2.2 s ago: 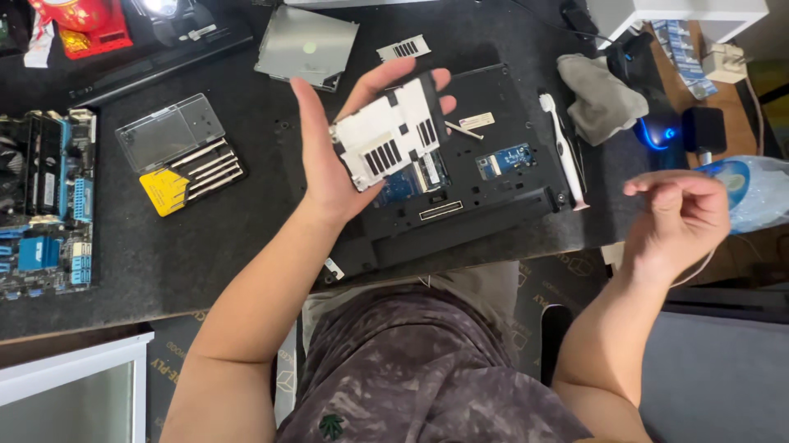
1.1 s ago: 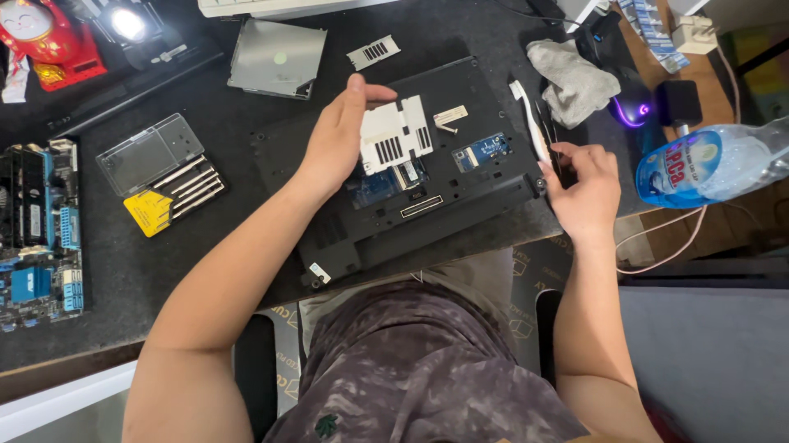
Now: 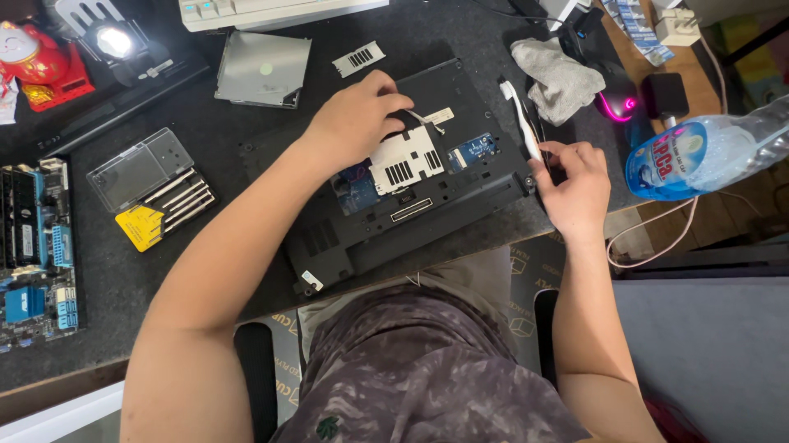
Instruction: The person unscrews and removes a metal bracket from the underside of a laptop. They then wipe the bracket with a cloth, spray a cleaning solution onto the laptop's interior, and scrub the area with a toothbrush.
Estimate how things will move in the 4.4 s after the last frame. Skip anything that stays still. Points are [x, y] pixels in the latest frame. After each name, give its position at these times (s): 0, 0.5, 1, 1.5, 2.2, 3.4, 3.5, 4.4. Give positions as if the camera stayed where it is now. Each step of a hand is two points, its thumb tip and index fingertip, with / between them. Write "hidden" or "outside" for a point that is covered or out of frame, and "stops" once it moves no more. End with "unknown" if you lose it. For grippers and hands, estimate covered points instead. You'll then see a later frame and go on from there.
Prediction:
slotted metal cover plate with black back: [404, 160] [404, 160] [404, 160] [404, 160] [400, 166] [383, 143] [384, 139] [354, 113]
small silver precision screwdriver: [425, 121] [406, 105] [404, 105] [404, 105] [404, 105] [404, 105] [404, 105] hidden
left hand: [401, 123]/[408, 106] [387, 109]/[382, 108] [338, 142]/[340, 132] [287, 141]/[280, 146] [166, 166]/[156, 156] [363, 173]/[381, 154] [368, 164]/[381, 147] [345, 128]/[341, 114]
right hand: [536, 161]/[540, 146] [536, 161]/[540, 146] [515, 144]/[520, 129] [504, 145]/[503, 141] [405, 187]/[385, 145] [395, 162]/[390, 136] [398, 153]/[393, 133] [370, 101]/[372, 112]

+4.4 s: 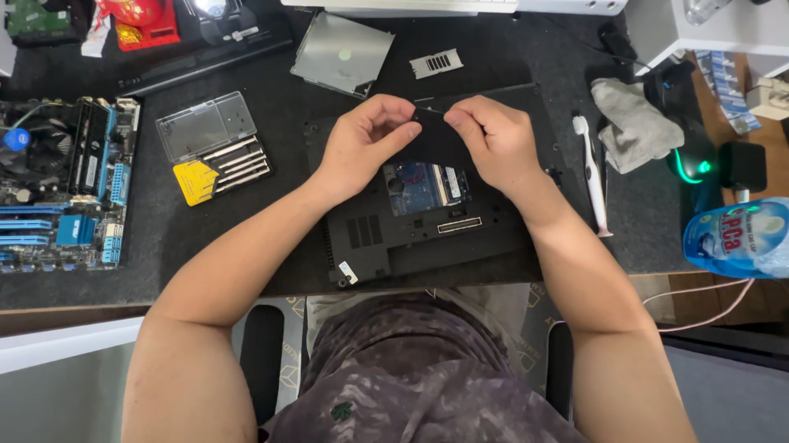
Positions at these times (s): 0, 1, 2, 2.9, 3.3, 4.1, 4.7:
slotted metal cover plate with black back: [425, 116] [398, 92] [394, 96] [413, 97] stops
small silver precision screwdriver: hidden [475, 122] [409, 119] [418, 126] [420, 128] [428, 136] [429, 140]
left hand: [417, 129]/[415, 115] [369, 85]/[360, 82] [388, 98]/[373, 99] [392, 109]/[379, 110] stops
right hand: [450, 109]/[447, 120] [474, 132]/[480, 121] [416, 124]/[414, 125] [427, 128]/[427, 144] [427, 130]/[428, 147] [430, 130]/[429, 144] [428, 136]/[428, 143]

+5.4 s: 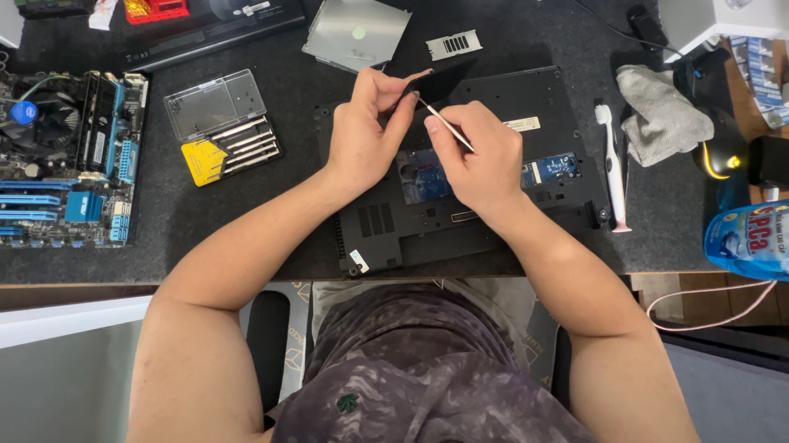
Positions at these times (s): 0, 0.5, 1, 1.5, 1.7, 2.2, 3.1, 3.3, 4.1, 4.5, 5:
slotted metal cover plate with black back: [429, 85] [430, 84] [433, 87] [430, 87] [432, 87] [432, 89] [430, 90] [431, 90] [428, 102] [439, 93] [445, 93]
small silver precision screwdriver: [446, 124] [448, 124] [450, 124] [451, 123] [452, 123] [448, 126] [446, 127] [447, 127] [450, 126] [456, 118] [472, 114]
left hand: [411, 99]/[402, 93] [411, 99]/[406, 92] [413, 101]/[404, 97] [413, 100]/[409, 92] [414, 102]/[406, 94] [416, 104]/[405, 102] [414, 105]/[402, 104] [414, 104]/[404, 102] [422, 113]/[415, 104] [423, 114]/[424, 103] [434, 110]/[443, 92]
right hand: [436, 121]/[436, 125] [437, 118]/[438, 123] [432, 119]/[439, 122] [438, 117]/[444, 122] [441, 116]/[445, 123] [437, 123]/[448, 127] [437, 125]/[446, 129] [437, 125]/[445, 129] [434, 121]/[444, 124] [434, 118]/[436, 119] [448, 109]/[452, 108]

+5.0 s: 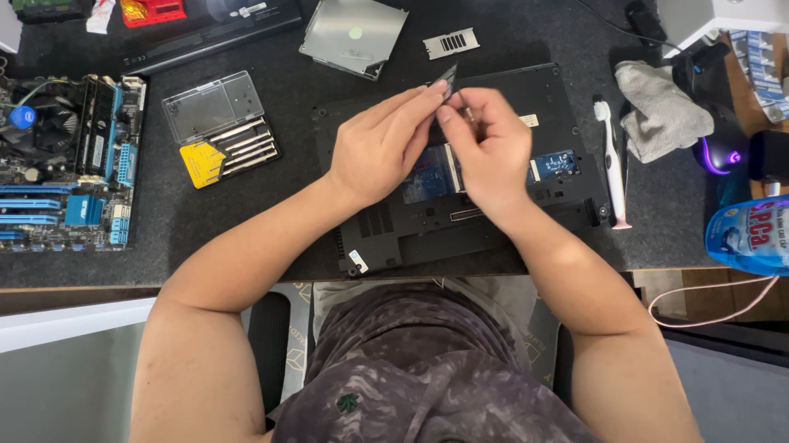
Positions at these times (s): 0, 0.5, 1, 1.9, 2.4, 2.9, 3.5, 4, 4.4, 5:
slotted metal cover plate with black back: [441, 94] [434, 104] [440, 110] [437, 118] [439, 128] [424, 125] [420, 146] [409, 145] stops
left hand: [430, 111]/[439, 93] [428, 109]/[439, 85] [431, 115]/[442, 93] [439, 120]/[440, 100] [440, 148]/[450, 99] [447, 153]/[451, 86] [436, 125]/[439, 100] [310, 76]/[306, 78] [147, 112]/[153, 102] [348, 184]/[337, 133]
right hand: [445, 109]/[449, 109] [454, 100]/[450, 102] [454, 106]/[455, 107] [464, 104]/[467, 102] [466, 110]/[462, 107] [453, 115]/[453, 113] [444, 115]/[443, 115] [444, 102]/[436, 112] [455, 92]/[443, 89] [598, 71]/[604, 51]

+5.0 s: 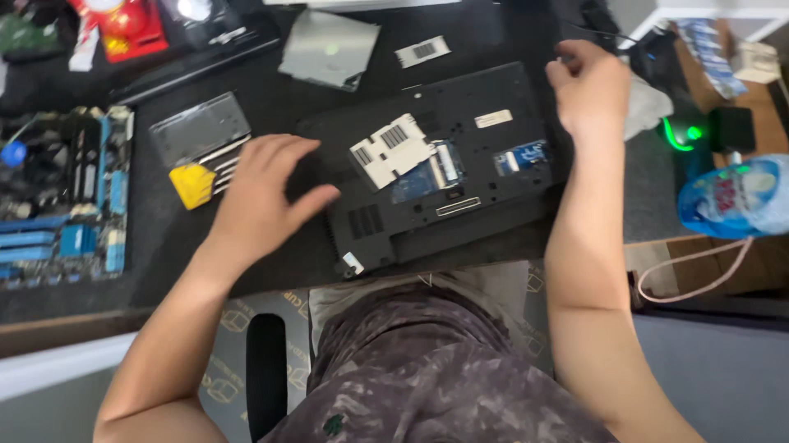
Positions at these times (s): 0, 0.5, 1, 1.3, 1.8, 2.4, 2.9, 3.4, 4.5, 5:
slotted metal cover plate with black back: [391, 151] [394, 152] [396, 151] [402, 153] [409, 158] [421, 166] stops
blue cleaner spray bottle: [742, 197] [742, 197] [742, 197] [742, 197] [742, 197] [690, 225] [551, 241] [529, 245] [552, 243] [552, 239]
left hand: [332, 192]/[316, 145] [384, 182]/[380, 131] [383, 184]/[375, 131] [387, 185]/[377, 128] [392, 190]/[384, 133] [407, 198]/[397, 145] stops
right hand: [554, 64]/[557, 45] [503, 95]/[505, 81] [612, 98]/[633, 77] [569, 133]/[585, 118] unknown

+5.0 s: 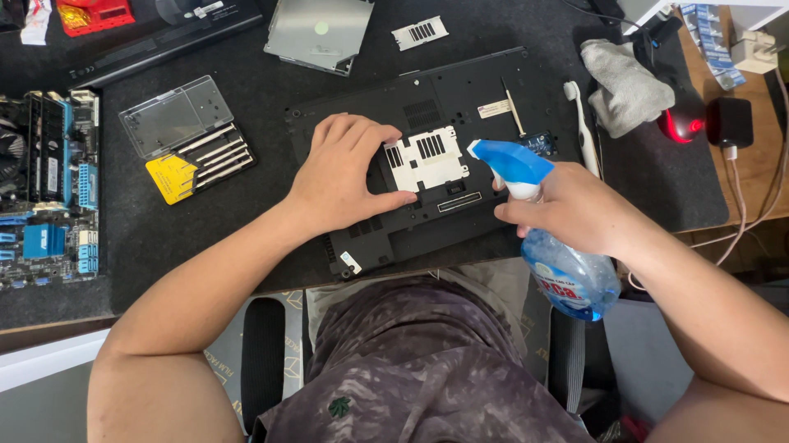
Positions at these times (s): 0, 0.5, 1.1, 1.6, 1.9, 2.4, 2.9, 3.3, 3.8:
white toothbrush: [587, 141] [587, 141] [587, 141] [592, 136] [600, 143] [599, 152] [589, 166] [599, 172] [472, 171]
blue cleaner spray bottle: [557, 244] [610, 215] [776, 161] [767, 159] stops
right hand: [483, 207]/[501, 214] [581, 174]/[585, 186] outside [610, 162]/[616, 153] [601, 167]/[616, 150] [600, 174]/[595, 160] [591, 187]/[586, 176] [607, 185]/[597, 169] [481, 194]/[470, 174]

